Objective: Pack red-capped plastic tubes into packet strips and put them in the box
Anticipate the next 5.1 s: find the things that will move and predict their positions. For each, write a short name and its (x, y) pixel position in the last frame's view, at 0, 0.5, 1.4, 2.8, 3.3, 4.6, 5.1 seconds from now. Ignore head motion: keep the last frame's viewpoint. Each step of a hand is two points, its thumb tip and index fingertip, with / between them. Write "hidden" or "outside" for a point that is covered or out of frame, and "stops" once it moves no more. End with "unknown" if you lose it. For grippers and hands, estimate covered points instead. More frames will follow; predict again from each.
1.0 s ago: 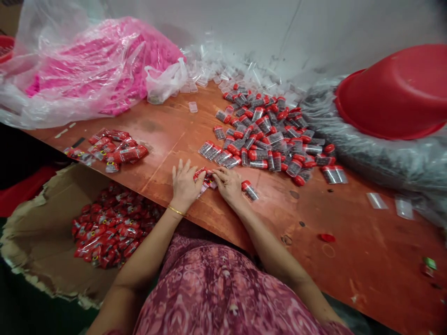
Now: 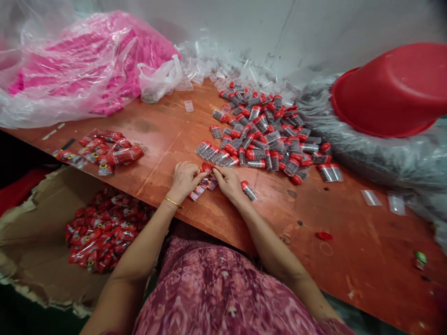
red printed packet: (207, 171) (213, 175) (221, 185) (217, 188) (212, 184) (126, 209) hidden
red-capped plastic tube: (249, 191) (249, 191) (248, 188) (229, 199) (223, 196) hidden hidden
left hand: (205, 173)/(198, 179) (218, 174)/(215, 180) (221, 180)/(215, 185) (231, 192)/(224, 192) (227, 189)/(223, 191) (151, 211)/(154, 214) (196, 188)/(193, 180)

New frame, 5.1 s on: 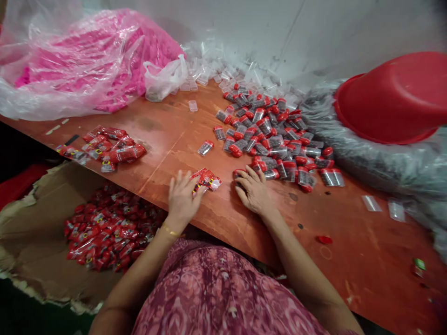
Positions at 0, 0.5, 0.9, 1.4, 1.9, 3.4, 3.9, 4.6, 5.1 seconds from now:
red printed packet: (210, 180) (209, 178) (221, 175) (225, 185) (228, 186) (231, 194) (229, 192) (131, 202) hidden
red-capped plastic tube: hidden (258, 189) (258, 189) (258, 189) (271, 190) (248, 213) (240, 203) hidden hidden
red-capped plastic tube: hidden hidden (253, 184) (253, 184) (253, 184) (253, 184) (253, 184) (236, 183) (238, 190)
left hand: (198, 187)/(196, 179) (208, 182)/(210, 178) (218, 179)/(210, 170) (227, 183)/(221, 186) (232, 182)/(226, 187) (243, 197)/(235, 196) (245, 200)/(235, 199) (143, 214)/(134, 218) (210, 181)/(209, 176)
right hand: (237, 185)/(233, 181) (219, 183)/(220, 180) (225, 176)/(220, 183) (240, 185)/(233, 188) (274, 196)/(267, 191) (256, 214)/(247, 213) (244, 210)/(236, 207) (235, 190)/(235, 183) (238, 198)/(239, 188)

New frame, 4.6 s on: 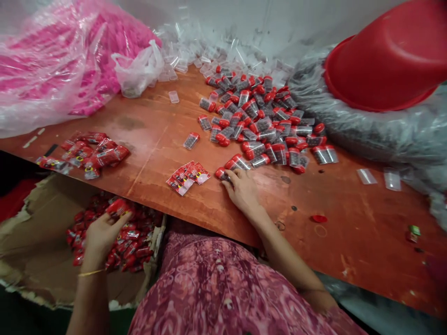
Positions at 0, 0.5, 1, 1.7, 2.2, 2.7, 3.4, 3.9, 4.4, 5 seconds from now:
red printed packet: (200, 173) (200, 173) (199, 174) (202, 181) (205, 181) (208, 187) (209, 194) (210, 178) (210, 178) (203, 182)
red-capped plastic tube: (223, 174) (226, 181) (228, 181) (231, 181) (236, 180) (230, 201) (225, 201) (221, 193) (222, 190) (215, 191)
left hand: (133, 217)/(125, 222) (198, 175)/(197, 170) (198, 172)/(201, 172) (206, 182)/(202, 183) (202, 177)/(201, 181) (207, 180)/(207, 184) (212, 186)/(208, 188) (218, 187)/(213, 181) (216, 180)/(212, 182) (216, 180)/(213, 181)
right hand: (224, 181)/(225, 174) (228, 189)/(229, 178) (211, 182)/(212, 174) (212, 184)/(207, 193) (235, 187)/(231, 184) (237, 210)/(228, 195) (234, 209)/(225, 195) (226, 201)/(223, 187) (226, 199)/(223, 183) (212, 203)/(215, 186)

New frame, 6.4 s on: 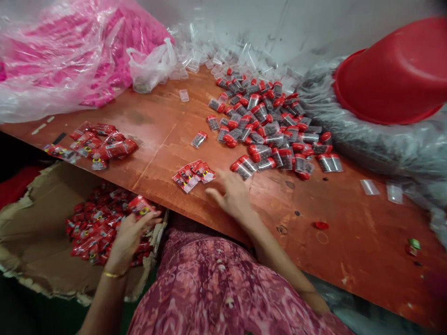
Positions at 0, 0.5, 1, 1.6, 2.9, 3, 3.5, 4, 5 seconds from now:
red printed packet: (205, 172) (205, 172) (205, 171) (218, 167) (213, 170) (214, 169) (215, 175) (220, 186) (216, 179)
red-capped plastic tube: (240, 170) (236, 180) (235, 181) hidden (236, 182) (241, 182) (247, 190) (236, 202) (229, 193)
left hand: (157, 212)/(153, 215) (182, 182)/(178, 173) (203, 171)/(205, 167) (216, 174)/(214, 175) (215, 173)/(209, 178) (213, 172)/(206, 178) (214, 170)/(209, 181) (226, 183)/(221, 194) (230, 187)/(226, 187)
right hand: (209, 189)/(214, 171) (236, 188)/(238, 177) (229, 186)/(228, 177) (226, 169)/(223, 182) (227, 183)/(229, 179) (233, 184)/(242, 172) (252, 191)/(242, 188) (244, 198)/(235, 204) (234, 192)/(226, 190)

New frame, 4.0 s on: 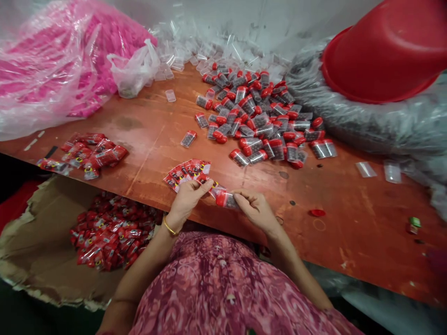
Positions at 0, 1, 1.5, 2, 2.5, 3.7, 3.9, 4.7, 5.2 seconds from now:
red printed packet: (208, 184) (204, 179) (208, 178) (196, 182) hidden hidden hidden hidden hidden
red-capped plastic tube: (226, 199) (220, 190) (218, 190) hidden hidden hidden hidden hidden hidden
red printed packet: hidden hidden hidden (202, 169) (202, 169) (206, 170) (204, 174) (202, 178) (206, 183)
red-capped plastic tube: (240, 157) (240, 157) (240, 157) (240, 157) (234, 165) (234, 172) (234, 172) (238, 171) (231, 197)
left hand: (215, 181)/(212, 192) (219, 185)/(217, 184) (220, 183)/(220, 188) (210, 185)/(209, 191) (105, 224)/(95, 226) (206, 173)/(206, 175) (209, 177)/(208, 181) (202, 171)/(199, 176) (209, 174)/(206, 182)
right hand: (235, 195)/(227, 201) (225, 189)/(218, 188) (224, 189)/(219, 186) (208, 190)/(211, 191) (236, 169)/(233, 163) (207, 175)/(206, 180) (208, 179)/(207, 188) (236, 175)/(241, 172) (230, 204)/(230, 200)

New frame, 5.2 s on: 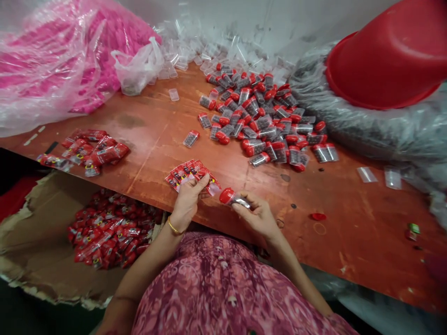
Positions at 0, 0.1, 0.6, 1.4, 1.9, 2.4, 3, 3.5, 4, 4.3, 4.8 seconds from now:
red printed packet: (208, 183) (208, 183) (209, 184) (211, 170) (212, 172) (206, 175) (198, 172) (197, 177) hidden hidden hidden
red-capped plastic tube: (234, 198) (234, 202) (228, 199) (222, 190) (226, 188) (220, 187) (211, 182) hidden hidden hidden hidden
red-capped plastic tube: (259, 159) (259, 159) (259, 159) (259, 159) (259, 159) (259, 159) (259, 159) (259, 159) (240, 173) (231, 178) (234, 172)
left hand: (212, 175)/(208, 183) (212, 174)/(208, 183) (214, 180)/(212, 184) (213, 182)/(217, 187) (218, 179)/(214, 182) (219, 179)/(218, 182) (212, 175)/(215, 176) (203, 184)/(205, 183) unknown
right hand: (232, 206)/(231, 202) (231, 208)/(230, 205) (225, 205)/(227, 204) (224, 189)/(222, 190) (228, 188)/(225, 190) (221, 186)/(219, 187) (216, 184)/(213, 185) (202, 192)/(213, 195) (238, 177)/(237, 170) (225, 187)/(225, 181) (212, 175)/(213, 169)

